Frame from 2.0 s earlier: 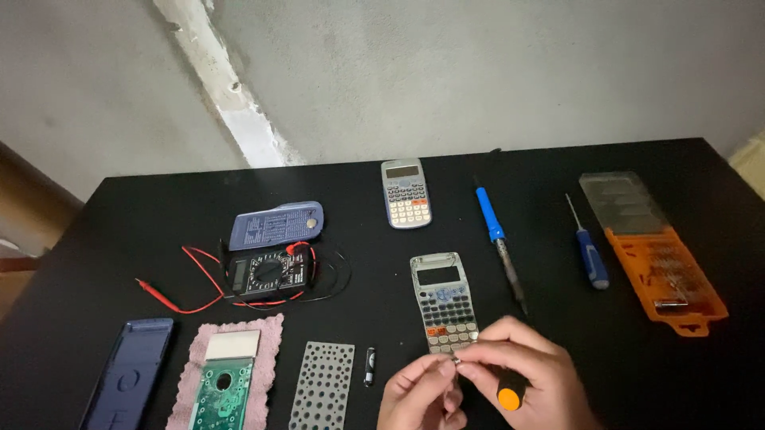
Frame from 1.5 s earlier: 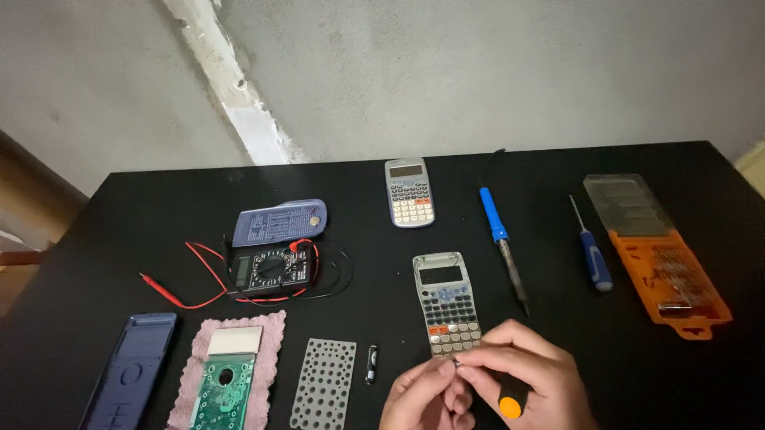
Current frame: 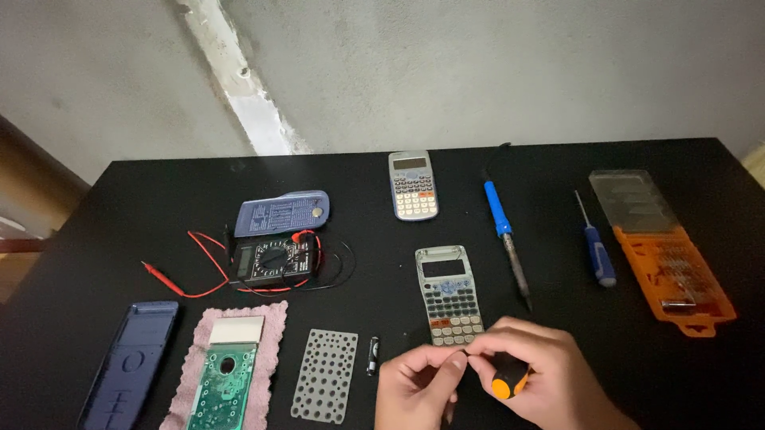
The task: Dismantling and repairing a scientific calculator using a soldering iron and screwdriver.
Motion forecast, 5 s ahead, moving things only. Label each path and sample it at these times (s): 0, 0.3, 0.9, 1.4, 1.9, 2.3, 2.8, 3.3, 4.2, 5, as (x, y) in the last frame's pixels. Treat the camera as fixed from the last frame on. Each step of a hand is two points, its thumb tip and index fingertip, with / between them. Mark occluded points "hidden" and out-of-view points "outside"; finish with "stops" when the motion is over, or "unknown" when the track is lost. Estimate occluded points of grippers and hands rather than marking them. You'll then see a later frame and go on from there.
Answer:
orange and black screwdriver: (509, 379) (513, 380) (509, 378) (511, 376) (509, 371) (523, 347) (532, 313) (524, 317) (520, 307) (449, 280)
tiny calculator key: (465, 351) (468, 356) (467, 361) (463, 348) (470, 343) (481, 338) (498, 310) (494, 314) (489, 304) hidden
left hand: (458, 360)/(468, 361) (462, 363)/(467, 372) (457, 364)/(461, 372) (454, 356)/(466, 360) (455, 359)/(473, 343) (475, 383)/(486, 336) (453, 380)/(430, 243) (441, 377)/(438, 241) (438, 367)/(438, 241) (439, 365)/(432, 240)
right hand: (482, 372)/(474, 358) (482, 376)/(473, 363) (480, 375)/(481, 375) (479, 368)/(469, 355) (481, 361)/(476, 340) (492, 357)/(487, 339) (507, 325)/(504, 310) (504, 327)/(499, 312) (499, 318)/(497, 307) (450, 300)/(461, 299)

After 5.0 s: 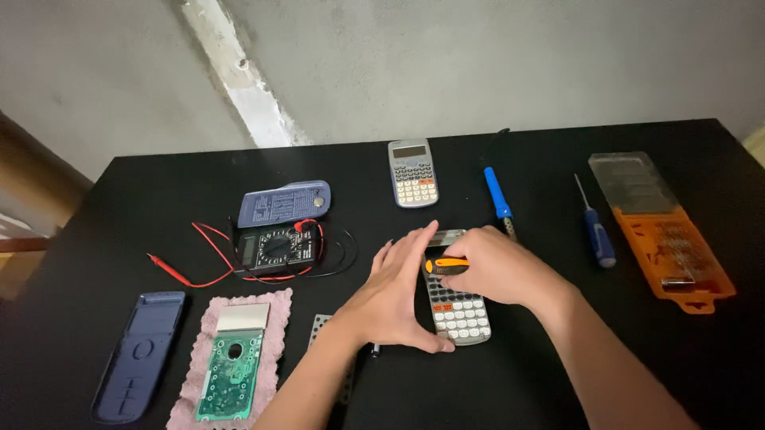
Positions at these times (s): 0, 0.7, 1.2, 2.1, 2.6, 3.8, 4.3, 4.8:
orange and black screwdriver: (451, 265) (455, 247) (467, 240) (458, 249) (457, 250) (510, 220) (540, 255) (555, 260)
right hand: (452, 284)/(463, 284) (445, 266)/(463, 275) (444, 257)/(454, 255) (438, 260)/(448, 261) (437, 262)/(446, 258) (484, 212)/(499, 225) (516, 235)/(522, 213) (533, 258)/(549, 233)

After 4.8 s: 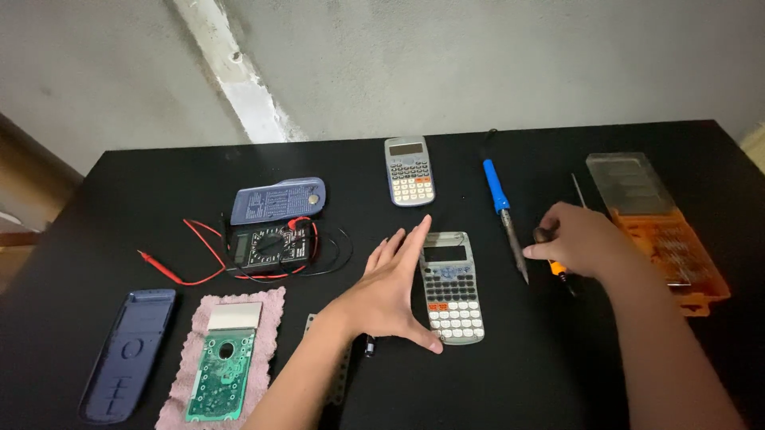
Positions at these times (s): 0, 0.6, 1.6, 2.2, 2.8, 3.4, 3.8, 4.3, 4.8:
orange and black screwdriver: (553, 258) (560, 260) (494, 262) (483, 263) (484, 263) (515, 259) (508, 259) (493, 260) (494, 259)
right hand: (531, 256)/(547, 231) (545, 249)/(557, 228) (500, 254)/(497, 244) (487, 259)/(486, 249) (488, 259)/(487, 248) (524, 250)/(521, 243) (514, 249)/(512, 243) (497, 258)/(500, 245) (497, 256)/(500, 244)

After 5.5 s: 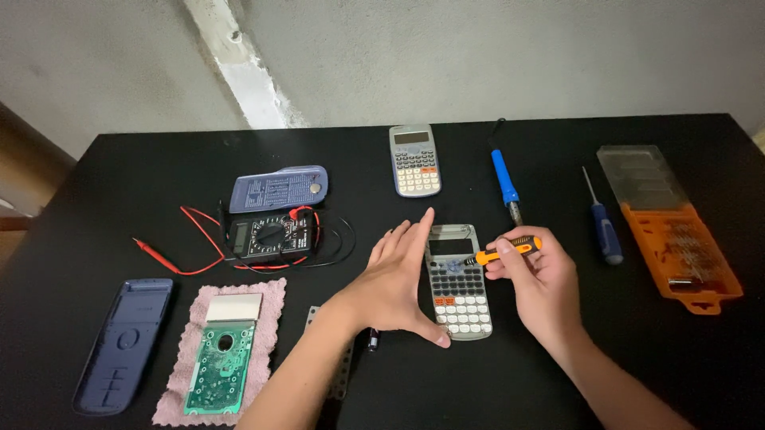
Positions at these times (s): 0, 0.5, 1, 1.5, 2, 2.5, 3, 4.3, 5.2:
orange and black screwdriver: (497, 252) (501, 251) (500, 251) (501, 253) (497, 254) (499, 252) (497, 255) (482, 272) (515, 268)
left hand: (436, 346)/(426, 213) (436, 345)/(426, 214) (438, 346)/(428, 213) (438, 346)/(429, 210) (446, 346)/(429, 210) (447, 346)/(429, 210) (446, 346)/(429, 209) (448, 347)/(429, 209) (450, 330)/(430, 208)
right hand: (502, 248)/(505, 236) (511, 245)/(506, 236) (505, 247)/(507, 234) (505, 250)/(507, 236) (505, 247)/(508, 238) (507, 245)/(512, 236) (504, 246)/(508, 238) (460, 273)/(459, 262) (477, 249)/(468, 249)

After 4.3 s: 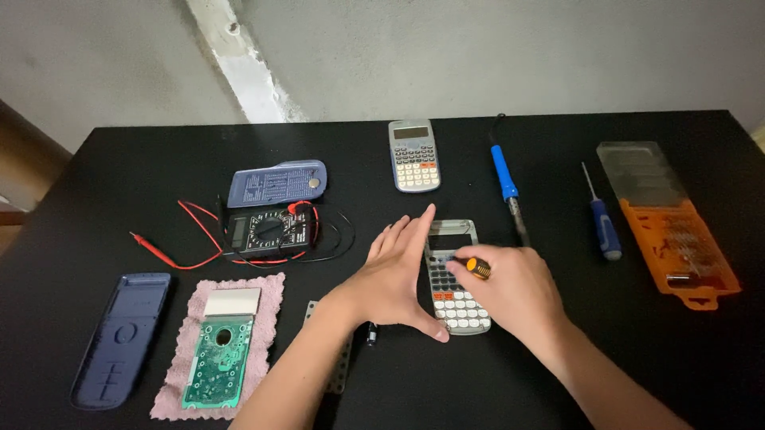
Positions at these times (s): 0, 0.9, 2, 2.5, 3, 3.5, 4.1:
orange and black screwdriver: (480, 269) (514, 265) (531, 261) (536, 249) (529, 263) stops
round blue navigation button: (452, 260) (460, 249) (473, 238) (471, 230) (465, 234) (476, 231) (470, 228)
left hand: (446, 344)/(428, 205) (449, 327)/(429, 204) (466, 251)/(477, 227) (467, 255)/(474, 218) (465, 242)/(476, 211) (469, 248)/(472, 205) (461, 240)/(473, 212)
right hand: (459, 270)/(458, 258) (476, 245)/(467, 245) (481, 238)/(473, 239) (480, 244)/(478, 229) (476, 256)/(464, 244) (492, 233)/(472, 237) (486, 238)/(471, 232)

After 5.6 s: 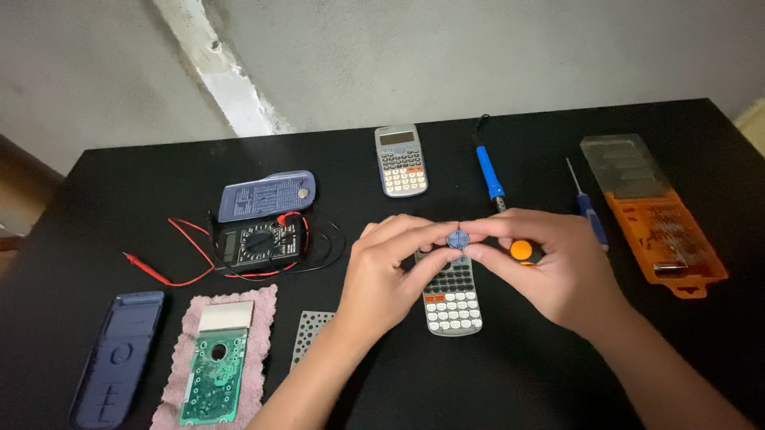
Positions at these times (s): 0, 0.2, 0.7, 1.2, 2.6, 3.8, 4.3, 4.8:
orange and black screwdriver: (524, 253) (521, 255) (483, 260) (479, 260) (488, 255) (486, 252) (544, 234) (553, 242)
round blue navigation button: (458, 239) (458, 245) (448, 261) stops
left hand: (455, 251)/(458, 225) (455, 257)/(457, 230) (442, 353)/(417, 215) (443, 348)/(415, 218) (450, 347)/(420, 218) (451, 347)/(421, 218) (443, 351)/(419, 220) (443, 352)/(421, 220)
right hand: (473, 251)/(463, 233) (473, 256)/(468, 236) (464, 273)/(454, 257) (463, 271)/(452, 251) (481, 266)/(462, 242) (474, 226)/(476, 248) (516, 214)/(546, 197) (538, 245)/(554, 212)

